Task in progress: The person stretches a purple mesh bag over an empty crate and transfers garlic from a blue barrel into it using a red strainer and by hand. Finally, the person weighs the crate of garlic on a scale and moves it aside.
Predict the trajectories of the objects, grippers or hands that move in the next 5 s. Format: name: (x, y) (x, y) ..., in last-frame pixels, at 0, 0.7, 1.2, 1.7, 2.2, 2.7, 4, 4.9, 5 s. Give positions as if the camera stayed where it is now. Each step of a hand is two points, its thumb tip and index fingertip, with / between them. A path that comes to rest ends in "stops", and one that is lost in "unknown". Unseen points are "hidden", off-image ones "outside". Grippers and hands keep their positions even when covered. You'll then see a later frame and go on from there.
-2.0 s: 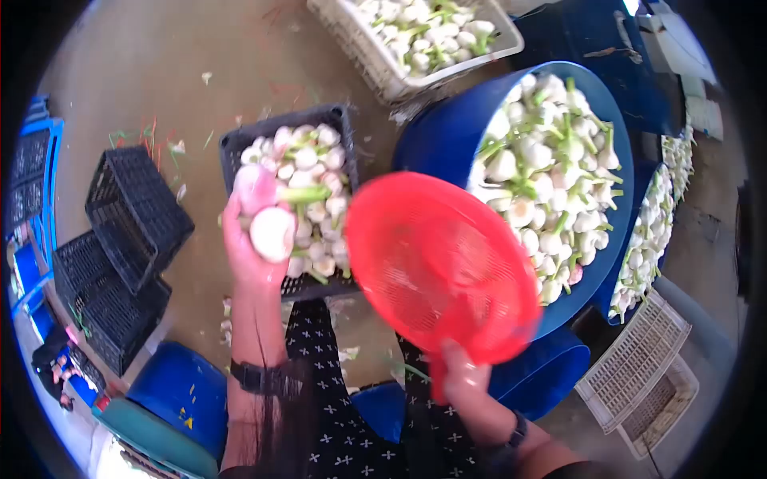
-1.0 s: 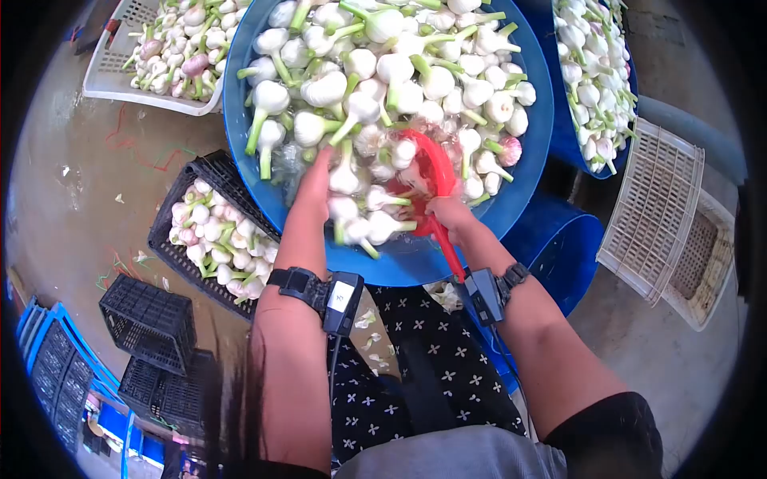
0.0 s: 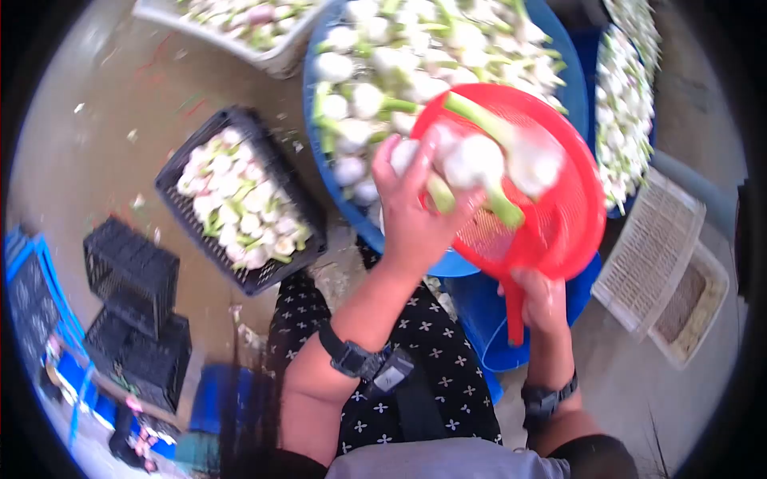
red plastic strainer: (515, 186) (482, 191) (509, 202) stops
white garlic bulb: hidden hidden hidden (254, 222) (215, 230) (198, 224) (232, 235) (241, 229) (239, 229)
left hand: (471, 196)/(429, 139) (221, 261)/(223, 256) (247, 216)/(240, 208) (244, 216)/(253, 214) (196, 222)/(213, 217) (182, 224)/(195, 216) (217, 231)/(232, 219) (240, 241)/(235, 223) (237, 238)/(232, 221)
right hand: (513, 275)/(511, 254) (356, 320)/(376, 300) (323, 269)/(328, 246) (334, 268)/(338, 256) (233, 245)/(238, 227) (201, 239)/(208, 228) (241, 252)/(244, 248) (295, 226)/(298, 238) (283, 221)/(286, 235)

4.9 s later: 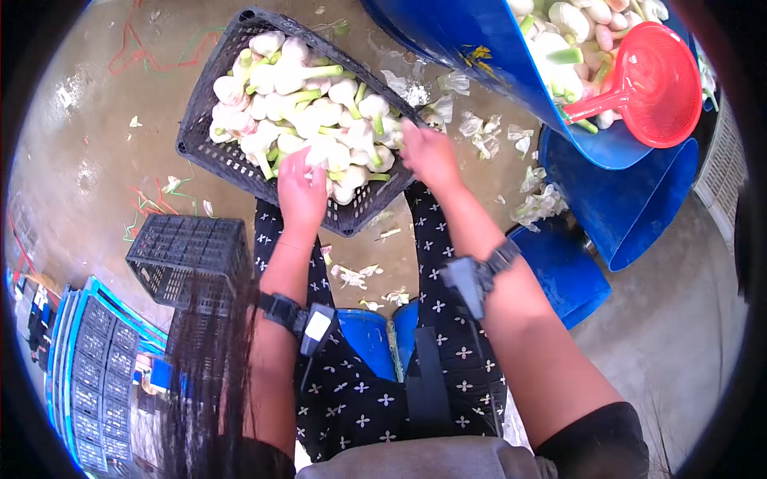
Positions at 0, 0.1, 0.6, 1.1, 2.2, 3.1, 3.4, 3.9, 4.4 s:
handful of white garlic bulbs: hidden hidden hidden hidden hidden (549, 58) (562, 57) (587, 214) hidden
white garlic bulb: hidden hidden hidden hidden hidden hidden hidden (501, 155) (283, 227)
left hand: (325, 170)/(308, 148) (317, 168)/(302, 147) (340, 202)/(348, 173) (305, 156)/(281, 144) (352, 180)/(338, 148) (367, 146)/(359, 130) (329, 160)/(321, 148) (285, 182)/(276, 171) (137, 132)/(127, 134)
right hand: (402, 126)/(406, 143) (381, 124)/(387, 143) (404, 171)/(407, 178) (295, 45)/(326, 4) (502, 146)/(518, 114) (542, 59)/(550, 57) (558, 66)/(570, 52) (569, 255)/(599, 161) (400, 174)/(411, 176)

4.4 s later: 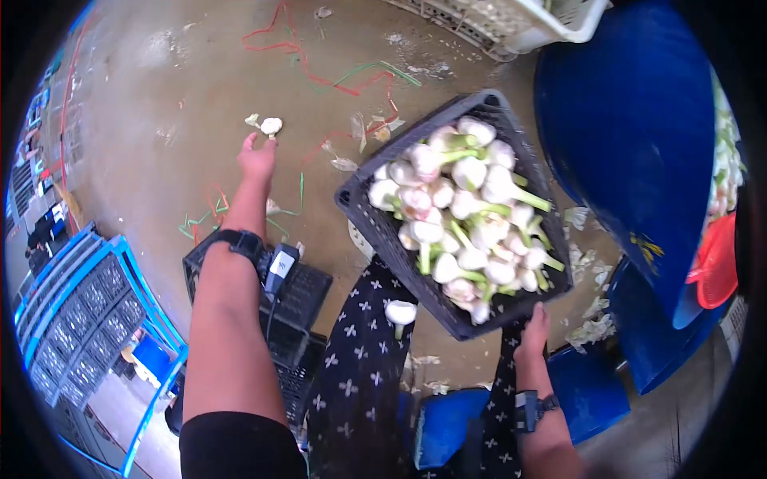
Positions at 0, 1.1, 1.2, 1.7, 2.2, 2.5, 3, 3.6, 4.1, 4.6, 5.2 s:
black plastic crate of garlic: (455, 216) (455, 216) (455, 216) (455, 216) (455, 216) (455, 216) (455, 216) (455, 216) (455, 216) (468, 217) (210, 187)
white garlic bulb: (400, 313) hidden hidden (422, 326) (465, 268) hidden hidden hidden hidden hidden hidden
pink-striped garlic bulb: (415, 200) (415, 200) (415, 200) (417, 211) (398, 206) (402, 208) hidden hidden hidden hidden hidden
left hand: (273, 139)/(254, 133) outside (409, 51)/(404, 25) (415, 221)/(428, 203) (396, 193)/(390, 188) (397, 201)/(402, 183) (370, 210)/(371, 205) (389, 228)/(389, 207) (404, 196)/(390, 181) (435, 147)/(413, 135) (70, 211)/(82, 221)
right hand: (534, 303)/(535, 303) (389, 283)/(391, 269) (389, 278)/(393, 267) (412, 329)/(422, 327) (454, 277)/(468, 270) (431, 232)/(455, 209) (420, 207)/(423, 190) (440, 225)/(446, 206) (518, 258)/(531, 244) (523, 298)/(511, 301) unknown

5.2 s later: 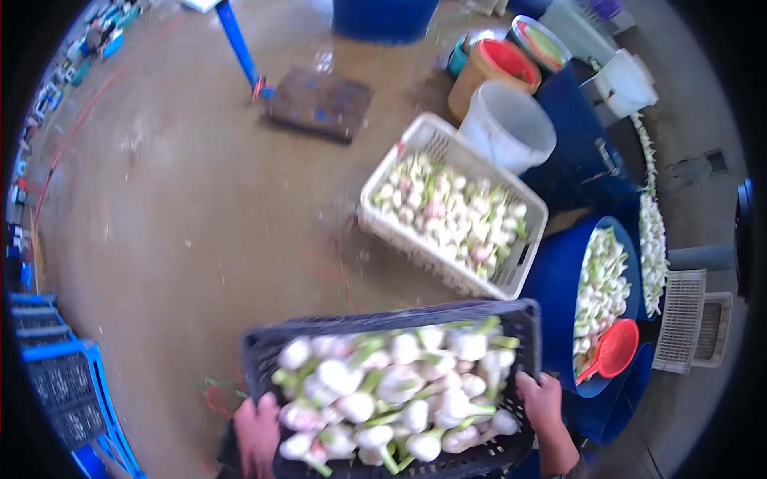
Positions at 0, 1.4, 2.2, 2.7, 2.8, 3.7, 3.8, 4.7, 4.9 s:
black plastic crate of garlic: (393, 393) (298, 83) stops
left hand: (269, 395)/(272, 402) (232, 104)/(248, 109) (251, 128)/(249, 142) (241, 164)/(236, 174) (242, 174)/(237, 180) (401, 284)/(381, 262) (425, 279)/(404, 258) (443, 299)/(420, 282) (442, 299)/(419, 284)
right hand: (518, 378)/(518, 388) (318, 25)/(329, 28) (319, 69)/(322, 70) outside unknown

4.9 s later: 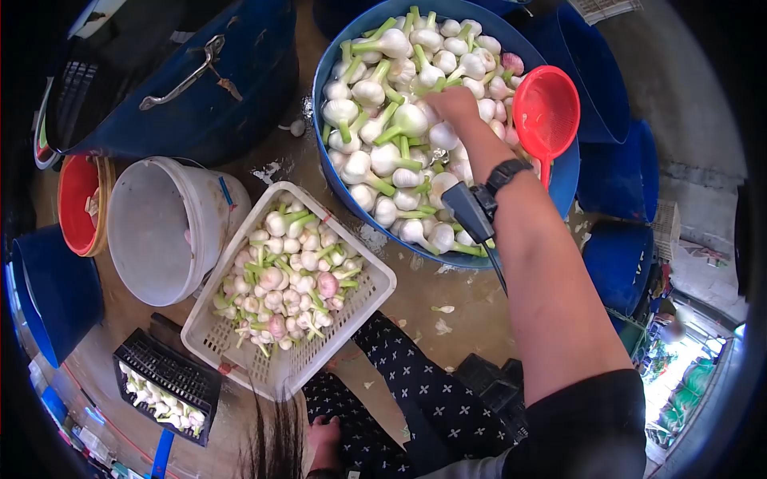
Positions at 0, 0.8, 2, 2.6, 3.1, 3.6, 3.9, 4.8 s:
pair of white garlic bulbs: (429, 105) (230, 361) (162, 420) hidden hidden hidden hidden hidden
left hand: (337, 419)/(324, 419) (279, 445)/(274, 443) (251, 460)/(253, 454) (242, 455)/(246, 451) (237, 454)/(240, 449) (234, 448)/(240, 446) (234, 447)/(240, 445) (229, 442)/(235, 439)
right hand: (426, 94)/(437, 102) (204, 329)/(200, 333) (151, 420)/(154, 413) (159, 405)/(158, 396) (154, 392)/(151, 384) (180, 422)/(177, 417) (181, 416)/(175, 408) (226, 371)/(232, 349)

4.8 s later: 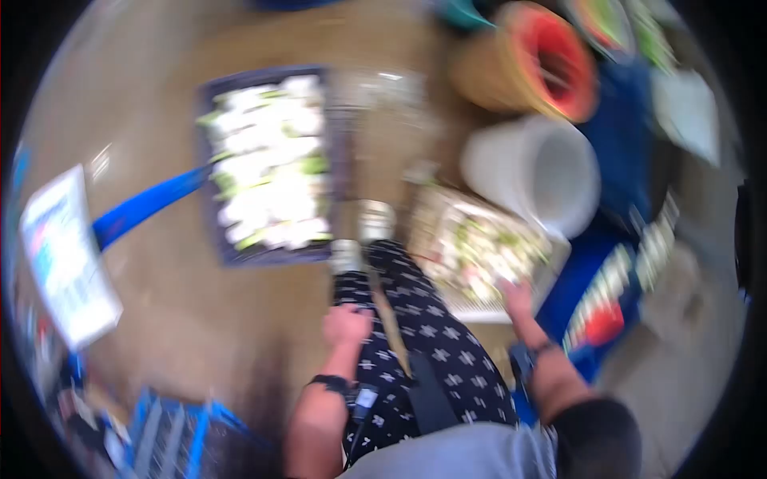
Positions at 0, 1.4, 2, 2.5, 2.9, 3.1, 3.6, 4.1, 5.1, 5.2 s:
black plastic crate of garlic: (271, 165) (282, 283) (268, 326) (272, 315) (266, 324) stops
left hand: (366, 315)/(357, 313) (275, 348)/(281, 344) (268, 380)/(280, 371) (269, 384)/(267, 386) (250, 348)/(238, 353) (258, 367)/(250, 375) (278, 346)/(275, 346) (291, 342)/(288, 341) stops
right hand: (500, 282)/(508, 274) (270, 188)/(274, 176) (229, 302)/(237, 300) (254, 278)/(257, 281) (244, 291)/(259, 297) (246, 307)/(255, 305) (254, 330)/(240, 328) (273, 328)/(272, 331) stops

